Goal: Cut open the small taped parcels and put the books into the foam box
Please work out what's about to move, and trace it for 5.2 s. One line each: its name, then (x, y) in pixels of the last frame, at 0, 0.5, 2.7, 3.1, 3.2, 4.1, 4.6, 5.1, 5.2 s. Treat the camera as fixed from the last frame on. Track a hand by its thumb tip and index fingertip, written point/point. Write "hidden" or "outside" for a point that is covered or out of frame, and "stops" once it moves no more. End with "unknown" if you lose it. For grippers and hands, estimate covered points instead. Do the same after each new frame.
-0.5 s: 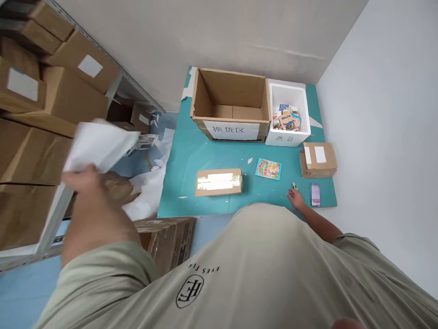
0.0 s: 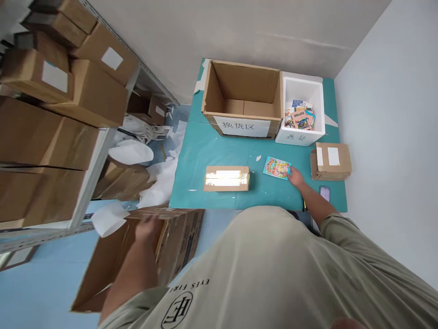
colorful turquoise book: (277, 168) (276, 170) (314, 159) (299, 157) (297, 157) (273, 154) (272, 153) (278, 154) (281, 153)
right hand: (286, 175)/(287, 168) (277, 175)/(281, 168) (329, 161)/(308, 160) (316, 160)/(299, 158) (313, 160)/(296, 159) (296, 160)/(285, 157) (295, 159)/(284, 156) (301, 162)/(287, 157) (305, 163)/(290, 158)

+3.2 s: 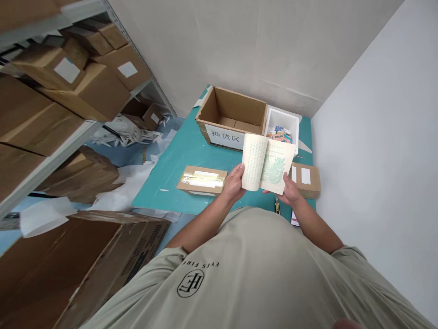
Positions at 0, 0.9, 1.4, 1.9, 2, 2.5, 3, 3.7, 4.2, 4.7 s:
colorful turquoise book: (267, 164) (249, 161) (248, 161) (253, 162) (256, 162) (269, 173) (263, 176) (284, 163) (279, 130) (279, 130)
left hand: (244, 162)/(251, 165) (214, 158)/(223, 161) (211, 156)/(221, 161) (217, 159)/(226, 163) (221, 160)/(229, 163) (237, 180)/(254, 175) (266, 192)/(261, 175) (265, 200)/(258, 188) (255, 204)/(250, 195) (231, 198)/(225, 191)
right hand: (280, 168)/(268, 168) (265, 166)/(258, 165) (265, 165)/(257, 164) (269, 168)/(260, 165) (272, 169)/(262, 166) (279, 177)/(267, 175) (275, 198)/(272, 182) (288, 176)/(291, 165) (288, 159)/(291, 155) (273, 219)/(274, 212)

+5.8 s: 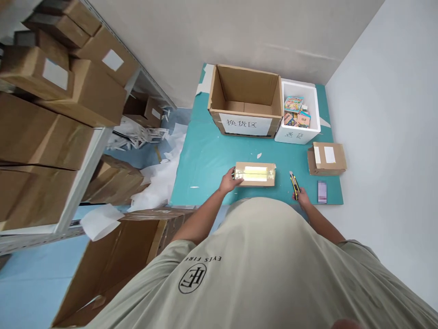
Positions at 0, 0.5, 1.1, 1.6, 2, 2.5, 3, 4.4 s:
small parcel with yellowish tape: (255, 175) (270, 177) stops
yellow and black utility knife: (295, 186) (276, 172) (265, 176) (263, 172) (264, 172) (272, 175) (296, 175) (301, 178)
left hand: (246, 179)/(237, 166) (255, 190)/(249, 171) (259, 191)/(258, 162) (260, 192)/(262, 162) (258, 189)/(262, 163) (258, 189)/(261, 164) (258, 190)/(261, 166) (270, 172)/(270, 165)
right hand: (293, 190)/(296, 189) (276, 179)/(280, 177) (270, 181)/(267, 174) (271, 176)/(268, 173) (269, 177)/(267, 174) (275, 178)/(274, 175) (300, 177)/(299, 176) (307, 182)/(299, 177)

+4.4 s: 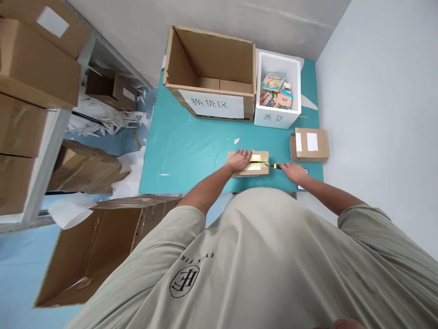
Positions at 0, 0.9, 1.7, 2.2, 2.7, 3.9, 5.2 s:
yellow and black utility knife: (278, 166) (276, 156) (279, 168) (286, 167) (290, 183) (273, 162) (273, 162)
left hand: (249, 159)/(251, 152) (245, 160)/(248, 155) (255, 176)/(253, 170) (256, 173)/(251, 161) (253, 172)/(248, 161) (254, 169)/(248, 161) (253, 174)/(250, 164)
right hand: (287, 170)/(280, 165) (284, 159)/(277, 153) (283, 173)/(278, 166) (293, 173)/(288, 167) (287, 182)/(288, 181) (276, 165)/(270, 159) (267, 163)/(265, 163)

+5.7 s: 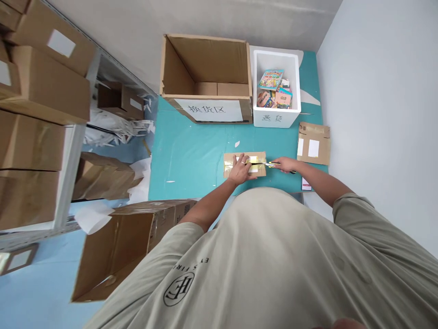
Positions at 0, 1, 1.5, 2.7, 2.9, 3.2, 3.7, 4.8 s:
yellow and black utility knife: (275, 164) (279, 169) (284, 173) (281, 184) (282, 184) (284, 182) (281, 167) (273, 159)
left hand: (255, 177)/(252, 167) (255, 177)/(253, 165) (255, 177)/(255, 164) (251, 170)/(251, 165) (246, 168)/(248, 165) (244, 166)/(248, 161) (241, 160)/(241, 157) (241, 165)/(246, 155)
right hand: (271, 167)/(270, 165) (271, 168)/(272, 169) (282, 173)/(282, 172) (277, 183)/(279, 181) (278, 183)/(279, 181) (280, 182)/(281, 178) (281, 171)/(276, 165) (279, 162)/(272, 156)

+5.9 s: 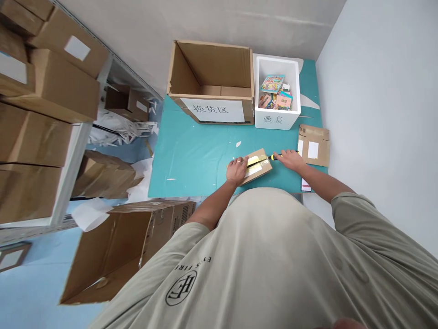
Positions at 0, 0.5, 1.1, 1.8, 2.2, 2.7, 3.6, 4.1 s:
small parcel with yellowish tape: (253, 167) (253, 169) (252, 170) (249, 170) (249, 166) (249, 167) (251, 167) (243, 164)
yellow and black utility knife: (276, 157) (274, 158) (279, 162) (281, 164) (279, 166) (285, 172) (283, 178) (280, 180)
left hand: (243, 167)/(247, 157) (244, 168)/(249, 160) (247, 166)/(248, 166) (256, 179)/(253, 169) (253, 175)/(253, 171) (246, 176)/(241, 181) (242, 181)/(243, 157) (235, 162)/(228, 157)
right hand: (282, 159)/(274, 154) (280, 158)/(272, 155) (278, 166)/(277, 164) (278, 170)/(277, 169) (278, 170)/(278, 170) (281, 169)/(283, 171) (280, 174)/(281, 176) (277, 177)/(279, 179)

